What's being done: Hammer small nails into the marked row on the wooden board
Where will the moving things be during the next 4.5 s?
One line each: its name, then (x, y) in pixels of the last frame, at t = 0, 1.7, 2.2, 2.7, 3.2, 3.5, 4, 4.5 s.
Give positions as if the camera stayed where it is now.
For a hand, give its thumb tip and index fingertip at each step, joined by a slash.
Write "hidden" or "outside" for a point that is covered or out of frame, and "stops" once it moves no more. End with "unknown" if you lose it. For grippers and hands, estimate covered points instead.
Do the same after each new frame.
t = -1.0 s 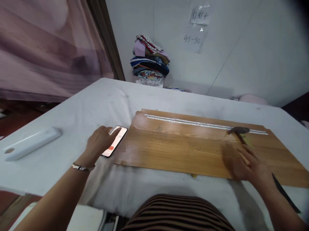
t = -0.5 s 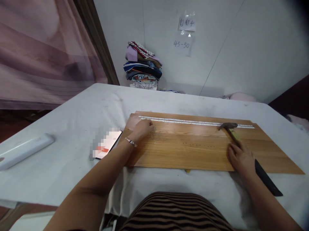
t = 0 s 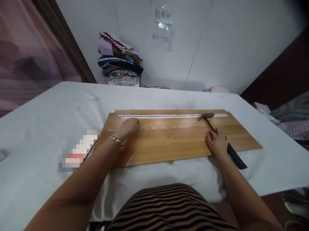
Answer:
small metal nail: hidden hidden (142, 126) (166, 129) (173, 129) (172, 129) (172, 130) (167, 134)
left hand: (137, 128)/(138, 129) (139, 129)/(140, 130) (139, 127)/(139, 128) (163, 130)/(166, 132) (172, 132)/(174, 133) (173, 130)/(172, 130) (174, 128)/(171, 132) (167, 133)/(167, 135)
right hand: (209, 135)/(210, 132) (208, 135)/(208, 133) (208, 135)/(208, 133) (208, 134)/(206, 131) (176, 133)/(172, 133) (173, 132)/(170, 134) (174, 132)/(172, 135) (182, 129)/(179, 130)

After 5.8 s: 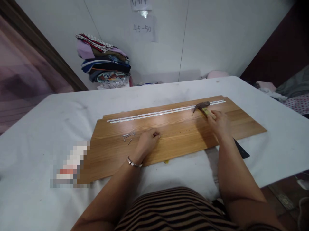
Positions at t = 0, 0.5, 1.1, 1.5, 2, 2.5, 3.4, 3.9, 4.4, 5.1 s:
claw hammer with yellow and black handle: (220, 126) (220, 126) (198, 125) (190, 138) (193, 154) (193, 158) (190, 159) stops
left hand: (158, 136)/(160, 136) (158, 136)/(159, 137) (159, 136)/(159, 138) (158, 137)/(159, 138) (159, 136)/(159, 138) (159, 136)/(161, 137) (158, 136)/(162, 136) (159, 136)/(162, 135) (158, 136)/(162, 135) (149, 136)/(150, 136)
right hand: (209, 115)/(209, 112) (210, 119)/(211, 115) (194, 118)/(192, 113) (183, 131)/(181, 120) (178, 142)/(175, 136) (177, 147)/(173, 139) (174, 150)/(169, 141) stops

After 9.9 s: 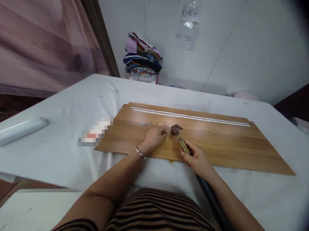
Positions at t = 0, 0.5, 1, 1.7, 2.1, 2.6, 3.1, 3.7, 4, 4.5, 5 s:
claw hammer with yellow and black handle: (194, 166) (195, 166) (194, 152) (130, 150) (140, 153) (141, 150) stops
left hand: (165, 135)/(167, 136) (165, 134)/(166, 136) (185, 122)/(187, 130) (154, 122)/(155, 132) (164, 130)/(163, 139) (164, 131)/(163, 140) (166, 133)/(163, 141) stops
right hand: (182, 152)/(178, 142) (183, 152)/(179, 142) (185, 134)/(182, 123) (166, 168)/(158, 165) (170, 164)/(163, 162) (172, 161)/(164, 159) stops

